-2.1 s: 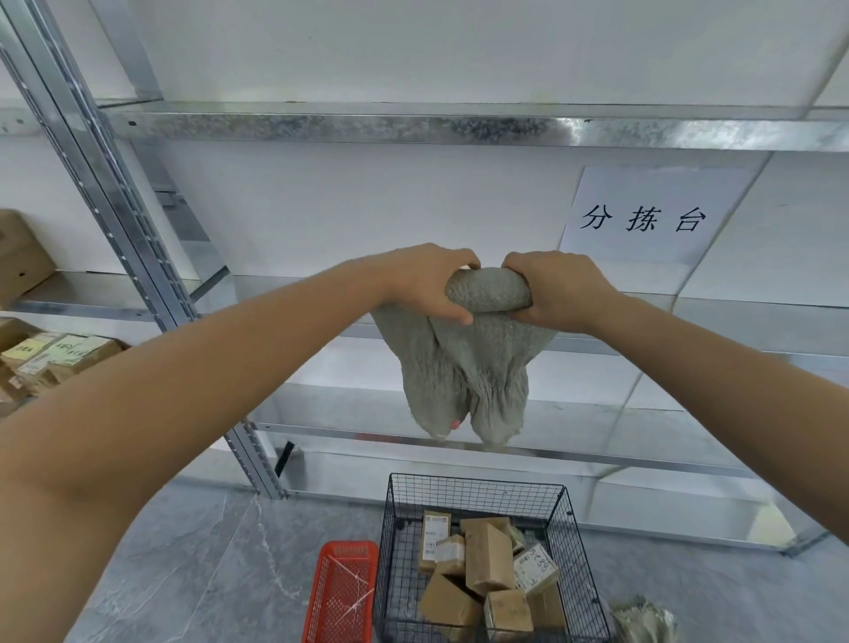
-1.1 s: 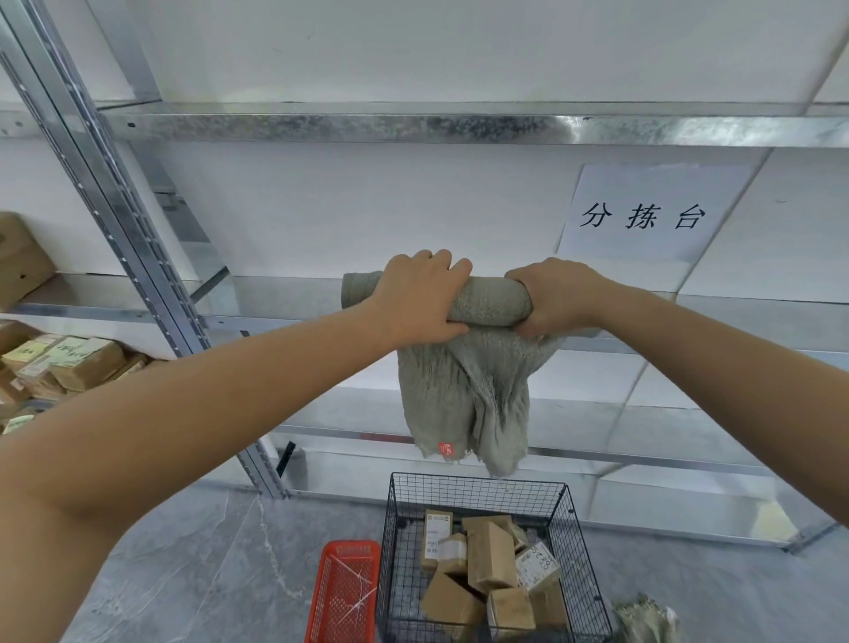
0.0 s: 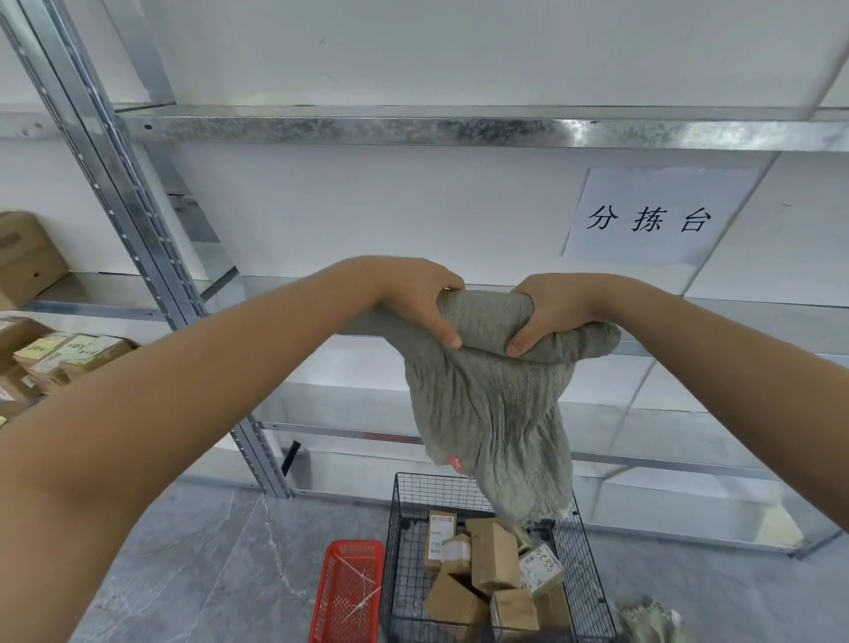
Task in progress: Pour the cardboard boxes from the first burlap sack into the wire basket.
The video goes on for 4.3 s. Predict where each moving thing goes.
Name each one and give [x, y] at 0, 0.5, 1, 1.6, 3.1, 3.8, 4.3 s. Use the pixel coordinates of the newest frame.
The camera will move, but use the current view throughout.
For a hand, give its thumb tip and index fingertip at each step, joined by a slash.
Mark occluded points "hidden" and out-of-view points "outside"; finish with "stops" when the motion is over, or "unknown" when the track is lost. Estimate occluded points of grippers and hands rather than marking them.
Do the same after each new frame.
empty gray-green woven sack: [494, 378] [466, 370] [489, 359] [469, 348] [488, 328] [463, 315] [478, 311]
left hand: [464, 340]/[459, 305] [465, 356]/[457, 330] [468, 342]/[469, 308] [448, 354]/[448, 318] [444, 316]/[451, 279] [452, 337]/[443, 304] [451, 329]/[458, 253]
right hand: [500, 355]/[504, 330] [495, 366]/[486, 327] [495, 340]/[487, 314] [486, 371]/[477, 329] [502, 344]/[490, 315] [500, 340]/[483, 275] [511, 351]/[497, 305]

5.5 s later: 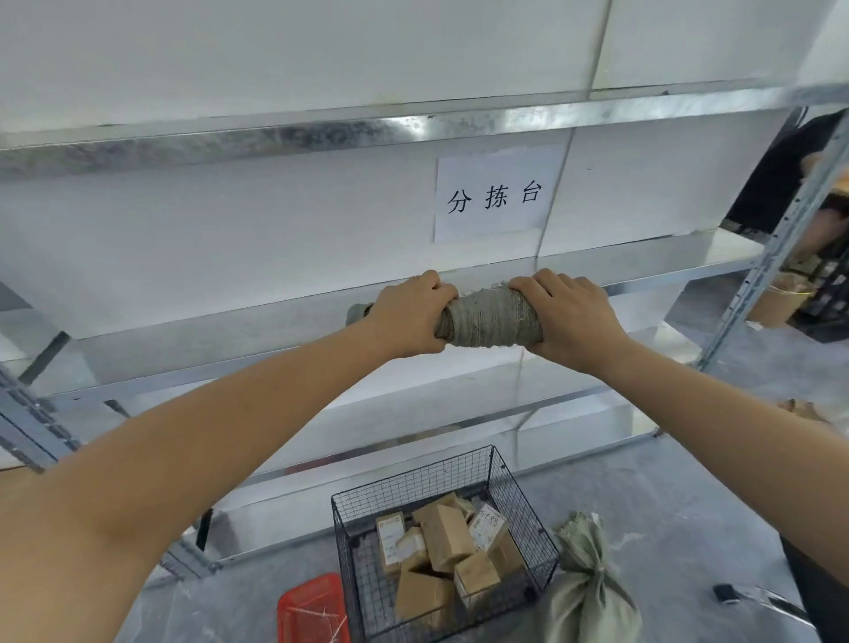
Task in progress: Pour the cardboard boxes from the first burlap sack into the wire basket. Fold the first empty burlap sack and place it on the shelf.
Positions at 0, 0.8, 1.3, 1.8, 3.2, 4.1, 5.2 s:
empty gray-green woven sack: [478, 318] outside outside [816, 339] [651, 240] [638, 246] [639, 242]
left hand: [445, 335]/[451, 296] outside outside [808, 354]/[791, 321] [641, 244]/[633, 229] [629, 252]/[615, 234] [634, 271]/[608, 261]
right hand: [528, 346]/[517, 291] outside outside outside [690, 254]/[677, 234] [662, 254]/[650, 234] [667, 268]/[653, 240]

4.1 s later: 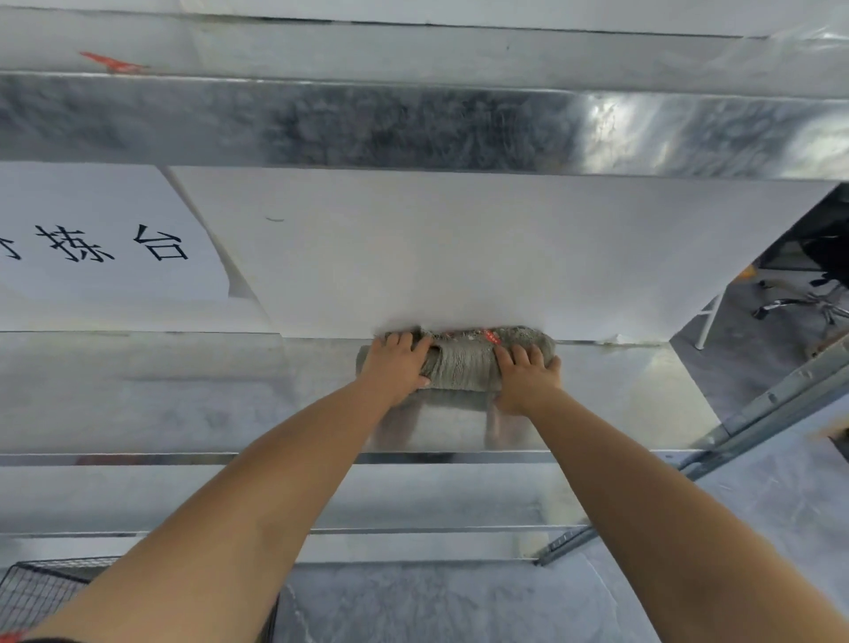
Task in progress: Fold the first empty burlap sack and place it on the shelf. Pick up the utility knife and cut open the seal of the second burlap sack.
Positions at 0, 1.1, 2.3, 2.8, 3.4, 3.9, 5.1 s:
left hand: [429, 374]/[426, 329] [263, 493]/[250, 440] outside unknown
right hand: [494, 392]/[498, 340] [350, 501]/[367, 416] outside outside unknown

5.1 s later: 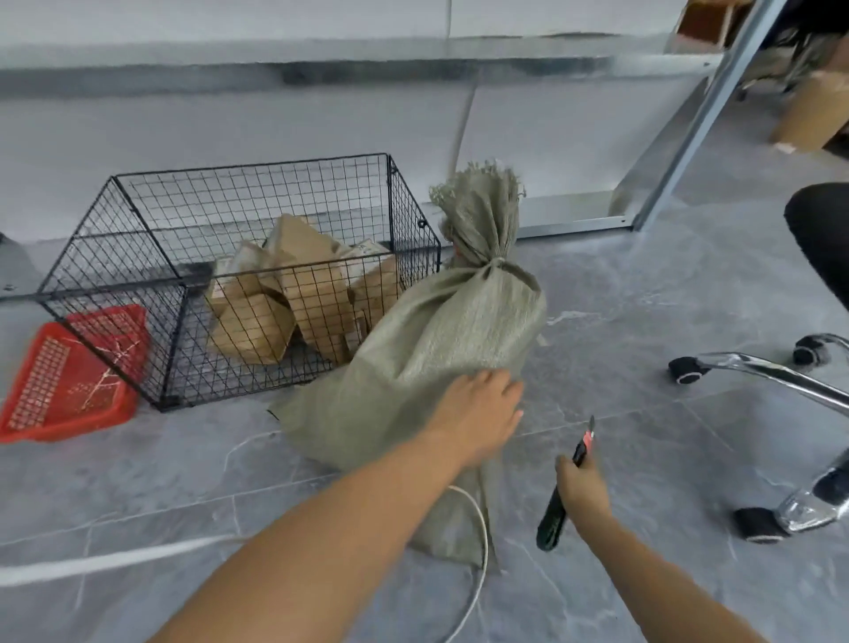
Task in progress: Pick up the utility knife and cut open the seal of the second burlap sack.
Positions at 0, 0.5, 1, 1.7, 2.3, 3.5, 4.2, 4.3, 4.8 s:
filled gray-green woven sack: [424, 358] [444, 383] [397, 390] [328, 441] [353, 458] [357, 473] [366, 484] [364, 484] [376, 486]
green-handled utility knife: [566, 488] [521, 323] [451, 312] [329, 334] [327, 344] [299, 354] [333, 378] [343, 381] [354, 390]
white zip tie seal: [492, 264] [477, 257] hidden hidden [197, 354] [219, 378] [267, 370] [271, 373] [278, 350]
left hand: [521, 401]/[518, 372] [433, 309]/[415, 292] [346, 311]/[328, 288] [197, 376]/[196, 359] [208, 378]/[195, 356] [235, 371]/[219, 317] [302, 380]/[317, 325] [301, 390]/[310, 329] [317, 370]/[296, 307]
right hand: [559, 461]/[565, 455] [480, 296]/[498, 282] [415, 285]/[420, 281] [290, 315]/[289, 307] [269, 306]/[293, 277] [282, 347]/[280, 330] [320, 352]/[307, 343] [330, 354]/[315, 344] [334, 384]/[338, 363]

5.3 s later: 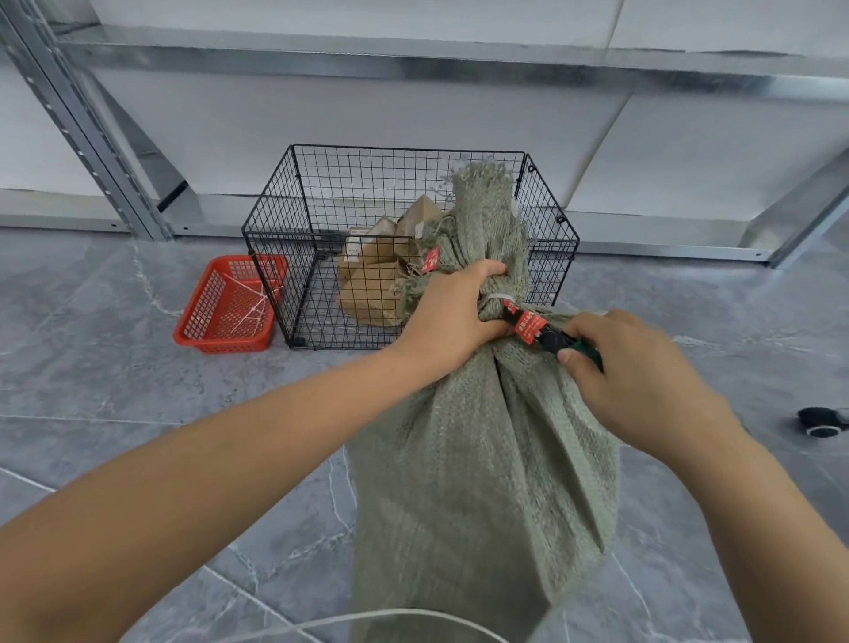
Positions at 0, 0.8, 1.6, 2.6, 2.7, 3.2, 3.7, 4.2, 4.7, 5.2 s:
filled gray-green woven sack: [484, 464] [489, 459] [500, 470] [502, 473] [502, 472] [530, 482] [511, 474] [519, 477] [519, 476] [523, 469]
green-handled utility knife: [578, 350] [605, 375] [599, 383] [574, 399] [574, 396] [635, 373] [579, 401] [590, 378] [588, 377] [603, 380]
white zip tie seal: [497, 297] [517, 301] [544, 312] [552, 314] [551, 313] [569, 330] [560, 320] [555, 317] [571, 320] [565, 318]
left hand: [516, 318]/[505, 253] [519, 325]/[517, 297] [542, 333]/[542, 325] [539, 334]/[554, 331] [541, 333]/[552, 332] [564, 350]/[553, 359] [545, 337]/[563, 338] [544, 333]/[562, 335] [552, 335]/[571, 332] [545, 332]/[565, 330]
right hand: [555, 340]/[554, 335] [573, 349]/[572, 340] [576, 369]/[564, 359] [562, 368]/[551, 358] [565, 361]/[546, 357] [610, 360]/[617, 392] [570, 364]/[559, 369] [570, 356]/[554, 354] [582, 360]/[571, 354] [586, 360]/[581, 364]

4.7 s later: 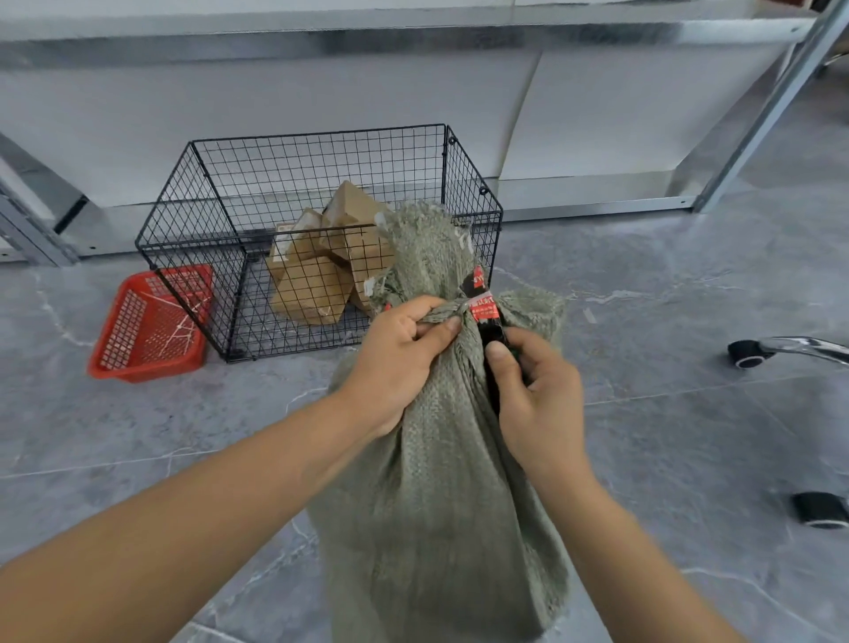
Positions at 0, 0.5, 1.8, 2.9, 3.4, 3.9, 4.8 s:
filled gray-green woven sack: [440, 471] [445, 462] [450, 469] [492, 438] [474, 426] [424, 386] [273, 347]
green-handled utility knife: [496, 358] [512, 358] [496, 386] [610, 292] [570, 288] [543, 247] [332, 294]
white zip tie seal: [476, 300] [472, 299] [473, 300] [452, 298] [426, 284] [260, 273] [99, 295]
left hand: [461, 318]/[477, 313] [455, 315]/[472, 311] [463, 312]/[478, 309] [463, 306]/[464, 261] [413, 275]/[424, 240] [218, 209]/[238, 184] [92, 248]/[69, 217]
right hand: [490, 341]/[475, 336] [496, 339]/[486, 346] [484, 331]/[469, 344] [559, 241]/[568, 264] [524, 262]/[531, 255] [502, 224]/[508, 223] [301, 298]/[296, 282]

